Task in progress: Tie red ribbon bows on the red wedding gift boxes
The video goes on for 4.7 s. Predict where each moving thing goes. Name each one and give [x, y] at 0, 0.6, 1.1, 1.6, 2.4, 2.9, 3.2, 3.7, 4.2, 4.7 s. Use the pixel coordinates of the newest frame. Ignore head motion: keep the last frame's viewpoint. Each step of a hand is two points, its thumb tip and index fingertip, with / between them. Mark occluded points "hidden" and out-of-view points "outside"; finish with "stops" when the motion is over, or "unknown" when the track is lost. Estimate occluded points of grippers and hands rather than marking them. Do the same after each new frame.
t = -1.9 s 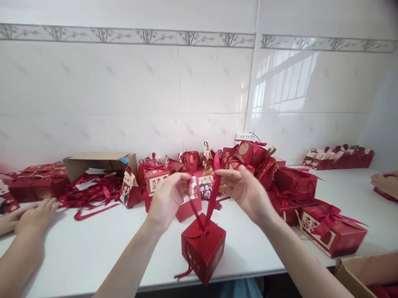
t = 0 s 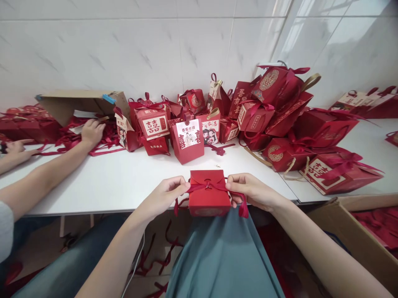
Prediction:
red gift box with ribbon and cord handles: [208, 193] [208, 197] [212, 200] [211, 201] [209, 199] stops
left hand: [192, 183]/[183, 195] [191, 182]/[181, 194] [195, 185]/[190, 188] [195, 187]/[196, 190] [207, 168]/[208, 171] [204, 182]/[204, 189] [201, 179]/[205, 184] [210, 183]/[209, 184] [208, 175]/[211, 188] [204, 169]/[205, 185]
right hand: [224, 185]/[231, 193] [232, 189]/[240, 200] [211, 178]/[211, 181] [209, 179]/[207, 172] [209, 182]/[215, 174] [210, 177]/[218, 173] [211, 177]/[218, 174] [212, 177]/[216, 173] [213, 175]/[212, 177] [214, 181]/[212, 184]

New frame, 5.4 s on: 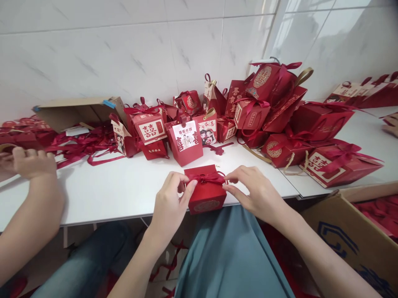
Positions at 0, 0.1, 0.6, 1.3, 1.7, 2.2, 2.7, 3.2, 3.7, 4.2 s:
red gift box with ribbon and cord handles: [206, 190] [205, 189] [204, 190] [207, 193] [211, 196] [213, 194] [213, 195] [212, 194] [213, 194] [209, 193]
left hand: [192, 181]/[190, 187] [192, 183]/[189, 192] [191, 182]/[186, 194] [192, 183]/[186, 190] [192, 186]/[187, 184] [195, 192]/[214, 188] [194, 190]/[212, 187] [194, 190]/[212, 186] [194, 190]/[213, 182] [192, 182]/[195, 175]
right hand: [226, 183]/[227, 185] [223, 179]/[229, 190] [214, 177]/[226, 191] [228, 171]/[237, 185] [193, 181]/[194, 174] [206, 161]/[208, 158] [230, 175]/[234, 186] [212, 160]/[214, 160] [227, 163]/[234, 176] [221, 180]/[233, 196]

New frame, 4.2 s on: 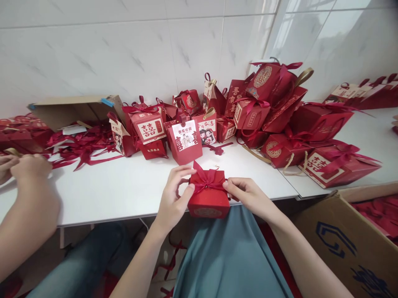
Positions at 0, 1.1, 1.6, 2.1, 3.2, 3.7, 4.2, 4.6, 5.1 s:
red gift box with ribbon and cord handles: [208, 194] [208, 194] [219, 179] [220, 178] [225, 178] [226, 179] [229, 177] [234, 187] [239, 192]
left hand: [192, 183]/[195, 176] [188, 179]/[185, 188] [143, 177]/[153, 181] [204, 180]/[197, 194] [212, 194]/[210, 202] [195, 190]/[197, 187] [211, 168]/[209, 165] [213, 183]/[210, 186] [260, 233]/[271, 234]
right hand: [222, 181]/[233, 197] [231, 190]/[237, 200] [260, 166]/[261, 165] [235, 182]/[241, 168] [238, 195]/[229, 194] [257, 175]/[259, 167] [231, 194]/[246, 153] [236, 206]/[263, 161] [241, 215]/[276, 166]

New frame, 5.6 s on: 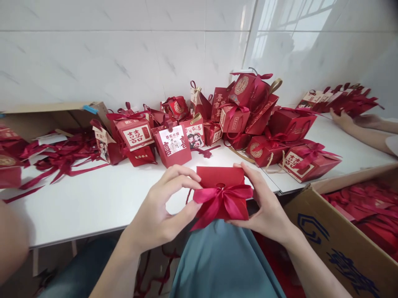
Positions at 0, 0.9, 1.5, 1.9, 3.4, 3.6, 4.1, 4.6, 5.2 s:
red gift box with ribbon and cord handles: [221, 194] [223, 202] [227, 197] [227, 198] [282, 171] [279, 171] [255, 185] [245, 195] [332, 191]
left hand: [195, 200]/[202, 194] [195, 197]/[193, 197] [208, 205]/[210, 205] [247, 241]/[255, 245] [194, 203]/[213, 184] [194, 203]/[213, 184] [203, 193]/[211, 179] [239, 223]/[247, 220] [234, 196]/[236, 180]
right hand: [225, 216]/[241, 163] [230, 229]/[237, 167] [232, 222]/[247, 165] [233, 221]/[251, 166] [296, 169]/[273, 167] [297, 169]/[269, 168] [252, 202]/[270, 171] [248, 215]/[264, 179] [380, 195]/[350, 181]

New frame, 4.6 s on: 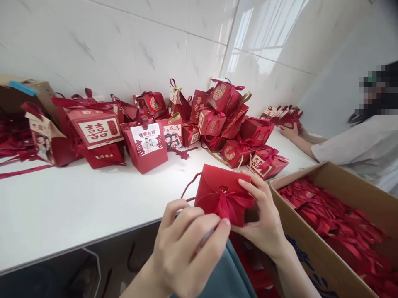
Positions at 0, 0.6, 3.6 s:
red gift box with ribbon and cord handles: [223, 196] [286, 188] hidden
left hand: [218, 225]/[225, 221] [210, 198]/[212, 182] [125, 156]/[104, 143]
right hand: [224, 216]/[239, 180] [315, 189]/[297, 179] [244, 188]/[244, 189]

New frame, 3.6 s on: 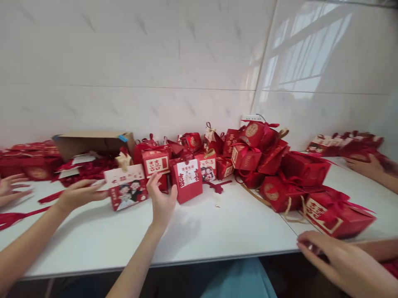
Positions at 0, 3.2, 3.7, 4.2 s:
red tapered box with white cartoon couple card: [188, 180] [282, 170] [282, 170] [290, 167]
red ribboned box with cream double-happiness label: [336, 214] [370, 198] [378, 190] [377, 195]
red box with gold emblem and gold handles: [280, 194] [325, 179] [337, 174] [336, 175]
dark red box with ribbon bow: [305, 170] [340, 157] [362, 156] [364, 157]
right hand: [300, 242]/[301, 245] [333, 190]/[313, 185] [329, 175]/[319, 172] [280, 177]/[305, 165]

